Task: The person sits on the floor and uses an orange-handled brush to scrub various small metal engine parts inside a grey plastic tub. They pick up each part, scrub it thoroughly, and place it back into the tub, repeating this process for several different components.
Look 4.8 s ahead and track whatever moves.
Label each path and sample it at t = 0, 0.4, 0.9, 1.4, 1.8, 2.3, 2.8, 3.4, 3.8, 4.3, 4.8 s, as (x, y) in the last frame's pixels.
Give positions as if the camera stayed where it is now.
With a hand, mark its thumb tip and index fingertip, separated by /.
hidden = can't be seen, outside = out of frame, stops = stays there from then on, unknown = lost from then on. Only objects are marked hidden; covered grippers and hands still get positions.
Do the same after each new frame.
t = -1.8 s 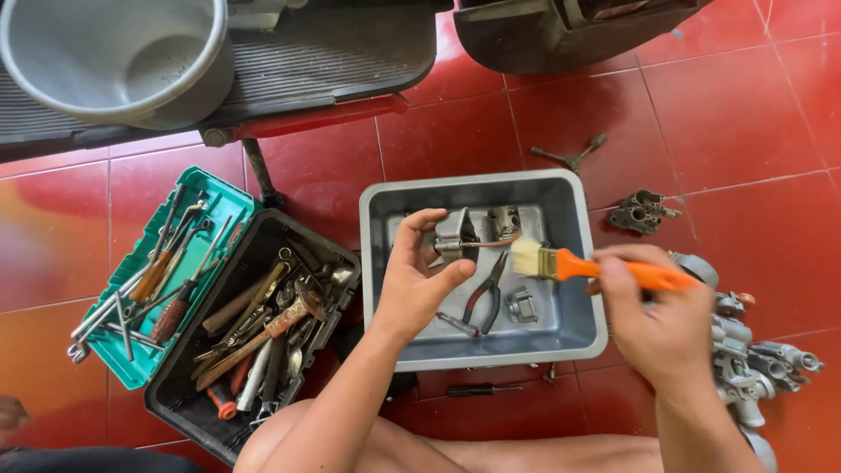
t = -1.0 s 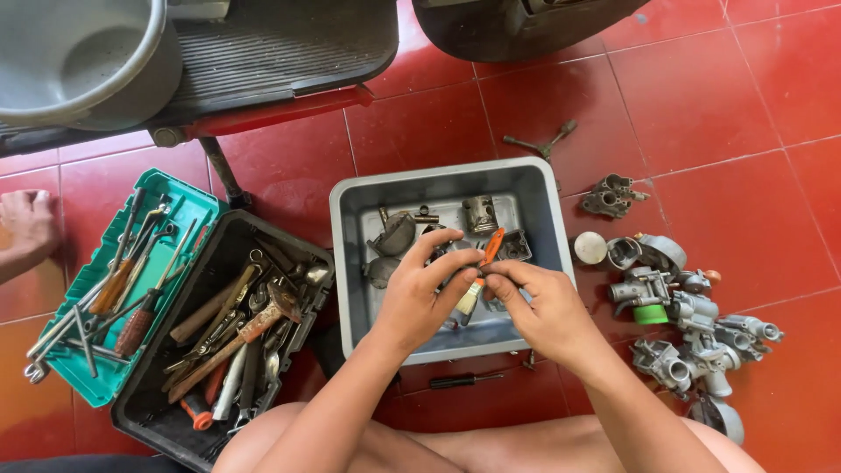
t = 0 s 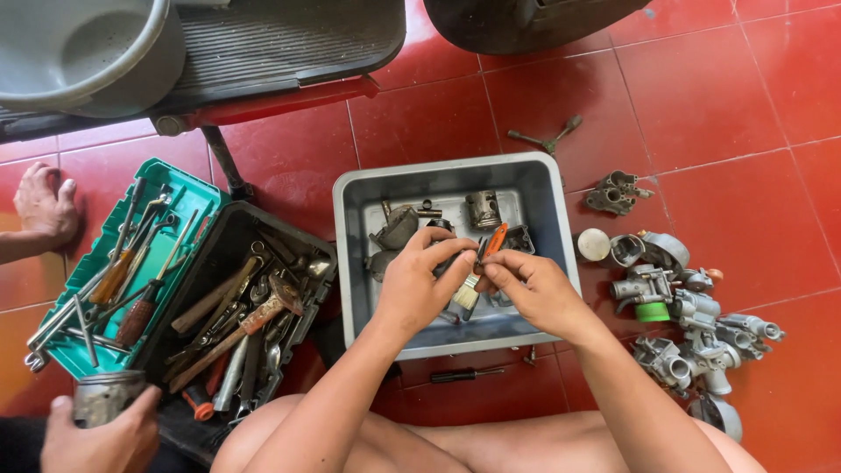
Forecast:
grey carburetor float bowl: (453, 263) (450, 263) (446, 259) (447, 265) (453, 267) (456, 276) (468, 292) (467, 298) (468, 293) (454, 280) (447, 273)
left hand: (471, 258)/(475, 249) (464, 257)/(468, 250) (460, 250)/(464, 246) (462, 256)/(464, 252) (468, 254)/(471, 246) (473, 272)/(474, 263) (486, 318)/(485, 277) (477, 312)/(466, 275) (481, 309)/(476, 274) (466, 288)/(471, 259) (461, 277)/(461, 253)
right hand: (489, 269)/(476, 276) (481, 272)/(476, 270) (476, 263)/(477, 256) (479, 282)/(480, 273) (486, 270)/(473, 275) (488, 282)/(484, 284) (494, 297)/(490, 288) (489, 302)/(485, 295) (488, 299)/(484, 291) (485, 280)/(478, 280) (475, 277)/(476, 275)

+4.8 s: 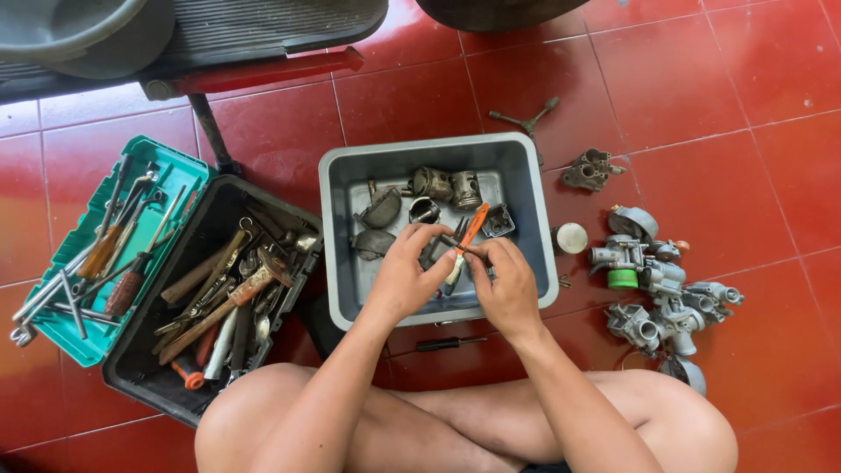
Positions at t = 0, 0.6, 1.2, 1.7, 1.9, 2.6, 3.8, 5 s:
grey carburetor float bowl: (438, 250) (439, 253) (443, 265) (439, 258) (436, 258) (437, 254) (449, 266) (442, 279)
left hand: (451, 253)/(451, 230) (453, 259)/(451, 238) (456, 271)/(461, 248) (449, 261)/(460, 240) (448, 252)/(459, 243) (445, 244)/(453, 243) (451, 301)/(444, 232) (459, 303)/(459, 258)
right hand: (465, 254)/(466, 252) (461, 262)/(459, 259) (466, 273)/(455, 283) (468, 261)/(458, 264) (467, 271)/(458, 269) (461, 261)/(454, 265) (480, 276)/(467, 270) (473, 279)/(463, 271)

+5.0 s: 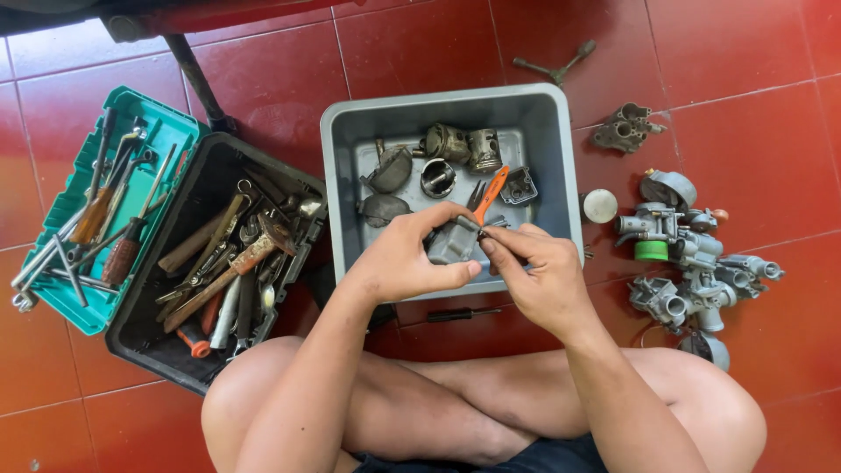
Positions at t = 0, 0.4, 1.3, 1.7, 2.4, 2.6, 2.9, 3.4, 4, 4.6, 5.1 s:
grey carburetor float bowl: (453, 243) (455, 242) (482, 268) (486, 273) (475, 312) (472, 310) (468, 307) (470, 265) (429, 196) (437, 202) (483, 204)
left hand: (471, 271)/(473, 219) (477, 275)/(477, 219) (514, 292)/(495, 228) (522, 293)/(499, 233) (512, 343)/(495, 262) (508, 342)/(493, 262) (506, 339)/(490, 261) (505, 295)/(483, 229) (371, 160)/(464, 180) (394, 170)/(476, 206) (451, 193)/(459, 184)
right hand: (488, 244)/(477, 234) (493, 246)/(485, 232) (496, 240)/(512, 240) (504, 241)/(512, 242) (517, 297)/(514, 281) (522, 295)/(513, 281) (528, 287)/(511, 277) (515, 248)/(503, 224) (502, 229)/(486, 205) (496, 232)/(491, 205) (495, 224)/(507, 186)

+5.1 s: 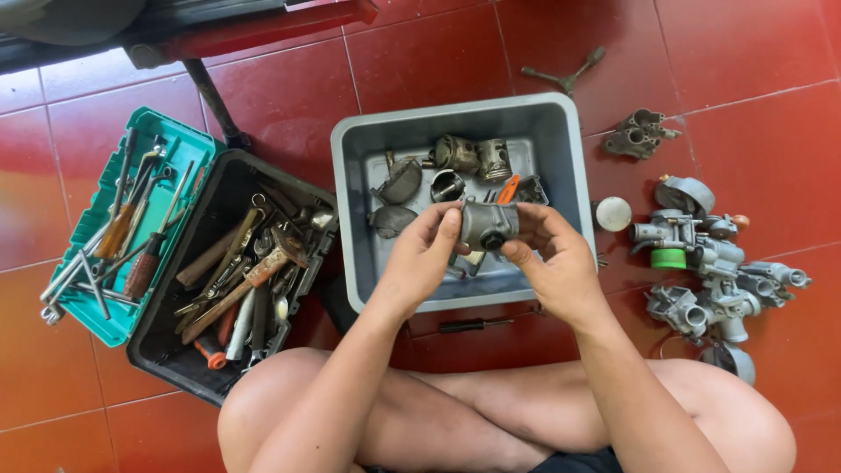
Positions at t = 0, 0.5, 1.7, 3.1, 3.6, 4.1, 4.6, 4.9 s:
grey carburetor float bowl: (489, 226) (496, 226) (515, 229) (584, 229) (755, 244) (743, 237) stops
metal piston: (447, 188) (447, 188) (447, 188) (447, 188) (447, 188) (447, 188) (450, 189) (463, 197)
left hand: (456, 216)/(466, 206) (460, 228)/(471, 219) (480, 245)/(485, 225) (501, 265)/(489, 212) (475, 242)/(467, 213) (407, 193)/(401, 177) (361, 169)/(368, 156) (393, 186)/(397, 172)
right hand: (501, 246)/(513, 207) (526, 225)/(519, 205) (525, 247)/(529, 199) (577, 265)/(601, 207) (741, 249)/(763, 253) (745, 249)/(791, 249) (470, 219)/(457, 186) (475, 221)/(471, 213)

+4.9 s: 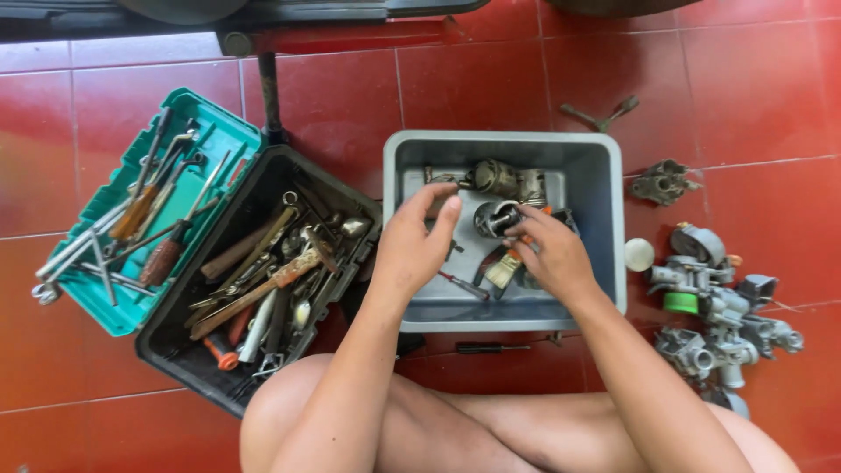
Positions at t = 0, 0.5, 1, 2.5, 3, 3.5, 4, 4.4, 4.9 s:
orange-handled paintbrush: (518, 250) (518, 250) (515, 241) (697, 221) (656, 285) (632, 289) (708, 248) (685, 251) (596, 312)
metal piston: (498, 219) (467, 241) (467, 259) (489, 198) (513, 215) (499, 224) (479, 208) (464, 208) (483, 229)
left hand: (460, 203)/(457, 190) (457, 213)/(504, 197) (444, 195)/(528, 236) (505, 244)/(494, 173) (527, 265)/(526, 202) (521, 259)/(517, 194) (467, 210)/(492, 180) (447, 197)/(502, 183) (475, 203)/(503, 194)
right hand: (512, 244)/(510, 236) (519, 255)/(518, 226) (537, 264)/(517, 239) (732, 247)/(745, 225) (661, 288)/(681, 275) (633, 279)/(597, 252) (753, 258)/(713, 205) (702, 255)/(681, 210) (571, 316)/(578, 287)

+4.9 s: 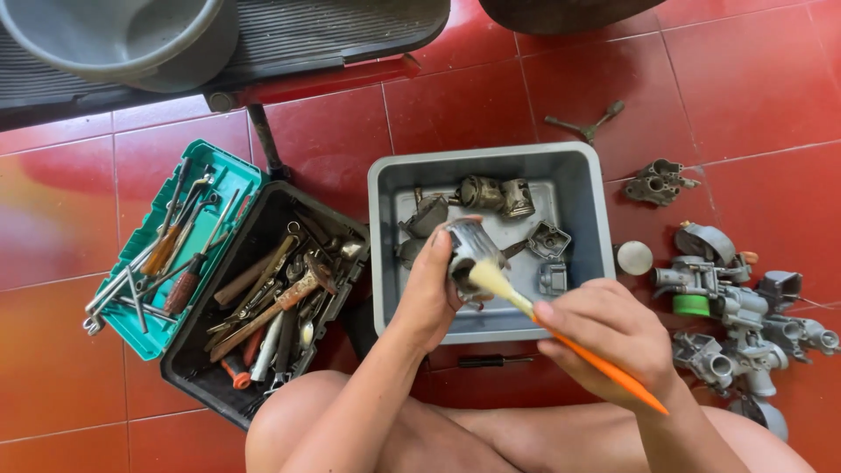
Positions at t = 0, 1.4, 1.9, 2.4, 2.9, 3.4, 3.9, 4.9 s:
orange-handled paintbrush: (565, 335) (532, 320) (614, 308) (528, 308) (532, 311) (555, 298) (545, 343) (582, 281)
metal piston: (473, 255) (478, 276) (465, 263) (469, 263) (482, 277) (487, 282) (466, 270) (444, 242)
left hand: (442, 234)/(477, 222) (467, 257)/(476, 261) (450, 236)/(471, 243) (454, 240)/(471, 236) (470, 256)/(481, 248) (468, 248)/(494, 253) (440, 247)/(471, 247) (413, 221)/(442, 215)
right hand: (536, 339)/(535, 310) (508, 307)/(509, 295) (587, 307)/(583, 302) (501, 311)/(506, 302) (507, 312)/(509, 305) (559, 289)/(543, 293) (526, 343)/(533, 322) (563, 286)/(568, 265)

